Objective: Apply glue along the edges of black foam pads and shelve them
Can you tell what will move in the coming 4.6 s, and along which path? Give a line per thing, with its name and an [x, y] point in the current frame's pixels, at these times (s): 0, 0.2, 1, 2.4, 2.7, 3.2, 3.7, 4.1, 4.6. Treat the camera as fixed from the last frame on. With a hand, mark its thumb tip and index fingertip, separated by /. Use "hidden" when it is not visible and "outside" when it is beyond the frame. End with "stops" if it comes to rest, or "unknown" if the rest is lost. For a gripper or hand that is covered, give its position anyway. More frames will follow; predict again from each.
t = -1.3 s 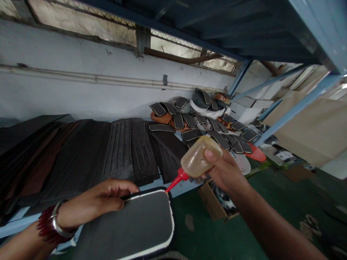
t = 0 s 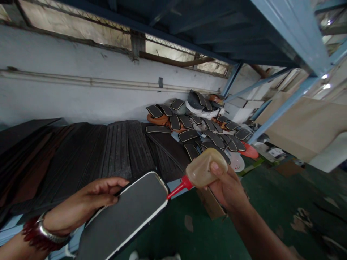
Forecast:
black foam pad with white edge: [124, 218] [126, 211] [128, 211] [135, 205] [134, 202] [128, 194] [139, 185] [141, 185] [135, 182]
glue bottle with red nozzle: [204, 170] [205, 165] [204, 167] [186, 188] [182, 195] [178, 201] [201, 182] [199, 191] [179, 203]
left hand: [124, 200]/[133, 189] [126, 199]/[134, 187] [130, 197]/[137, 187] [136, 184]/[137, 175] [133, 183]/[134, 174] [121, 182]/[122, 172] [125, 188]/[127, 176] [126, 188]/[128, 175] [120, 189]/[117, 182]
right hand: [212, 163]/[208, 161] [213, 159]/[210, 159] [213, 162]/[209, 161] [195, 183]/[195, 173] [191, 191]/[192, 178] [187, 199]/[189, 180] [210, 181]/[212, 167] [209, 188]/[210, 177] [191, 195]/[185, 192]

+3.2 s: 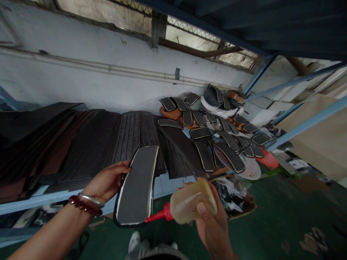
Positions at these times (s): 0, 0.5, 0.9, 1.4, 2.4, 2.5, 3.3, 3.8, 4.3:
black foam pad with white edge: [138, 185] [149, 177] [151, 177] [145, 173] [136, 160] [135, 162] [137, 177] [140, 200] [151, 195]
glue bottle with red nozzle: [190, 203] [216, 187] [213, 196] [190, 205] [208, 190] [208, 194] [216, 180] [218, 183] [223, 179]
left hand: [133, 172]/[133, 162] [135, 178]/[137, 166] [137, 178]/[139, 166] [131, 178]/[128, 171] [133, 164]/[131, 159] [134, 160]/[133, 151] unknown
right hand: [200, 204]/[202, 183] [228, 188]/[230, 173] [225, 197]/[226, 183] [203, 199]/[196, 193] [215, 188]/[212, 183] [214, 191]/[211, 187] [229, 177]/[223, 173] [231, 179]/[227, 168] [234, 177]/[229, 174]

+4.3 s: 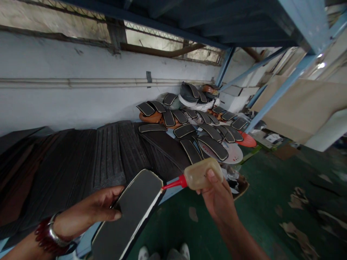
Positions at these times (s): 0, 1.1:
black foam pad with white edge: [129, 214] [126, 226]
glue bottle with red nozzle: [201, 176] [190, 195]
left hand: [123, 218]/[138, 203] [130, 211]/[141, 196]
right hand: [209, 171]/[206, 169] [200, 192]/[202, 179]

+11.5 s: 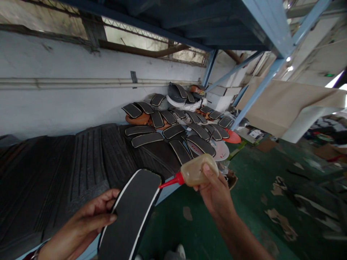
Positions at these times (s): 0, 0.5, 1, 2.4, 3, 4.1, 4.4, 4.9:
black foam pad with white edge: [130, 215] [126, 227] [117, 241] [132, 199] [133, 191] [120, 174] [120, 174] [118, 182]
glue bottle with red nozzle: [197, 171] [194, 182] [186, 201] [200, 191] [191, 199] [201, 190] [205, 195] [204, 187]
left hand: [120, 217]/[121, 195] [120, 221]/[125, 200] [118, 217]/[120, 198] [116, 201]/[117, 186] [117, 195]/[115, 182] [138, 188]/[138, 188] [119, 168]/[122, 155] [114, 179]/[122, 176]
right hand: [205, 165]/[202, 164] [202, 177]/[201, 171] [195, 198]/[196, 179] [208, 190]/[212, 173] [200, 198]/[203, 182] [206, 186]/[205, 184] [208, 192]/[208, 189] [210, 181]/[208, 178]

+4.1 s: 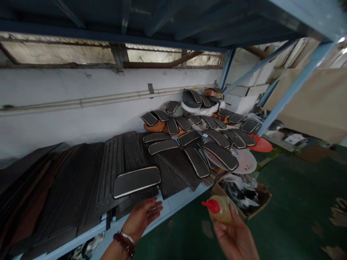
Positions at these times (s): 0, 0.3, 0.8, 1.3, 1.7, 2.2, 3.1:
black foam pad with white edge: [137, 181] [137, 181] [135, 190] [136, 240] [139, 237] [143, 226] [143, 226]
glue bottle with red nozzle: [221, 209] [225, 215] [223, 208] [214, 190] [217, 199] [224, 195] [220, 197]
left hand: [153, 198]/[153, 198] [136, 175]/[139, 163] [131, 187]/[138, 184] [118, 186]/[128, 181] [117, 232]/[136, 208] [130, 226]/[143, 211] [135, 224]/[145, 208]
right hand: [226, 205]/[225, 201] [229, 213]/[229, 208] [231, 202]/[228, 196] [225, 185]/[220, 176] [229, 194]/[224, 183] [235, 192]/[229, 184] [230, 194]/[227, 189]

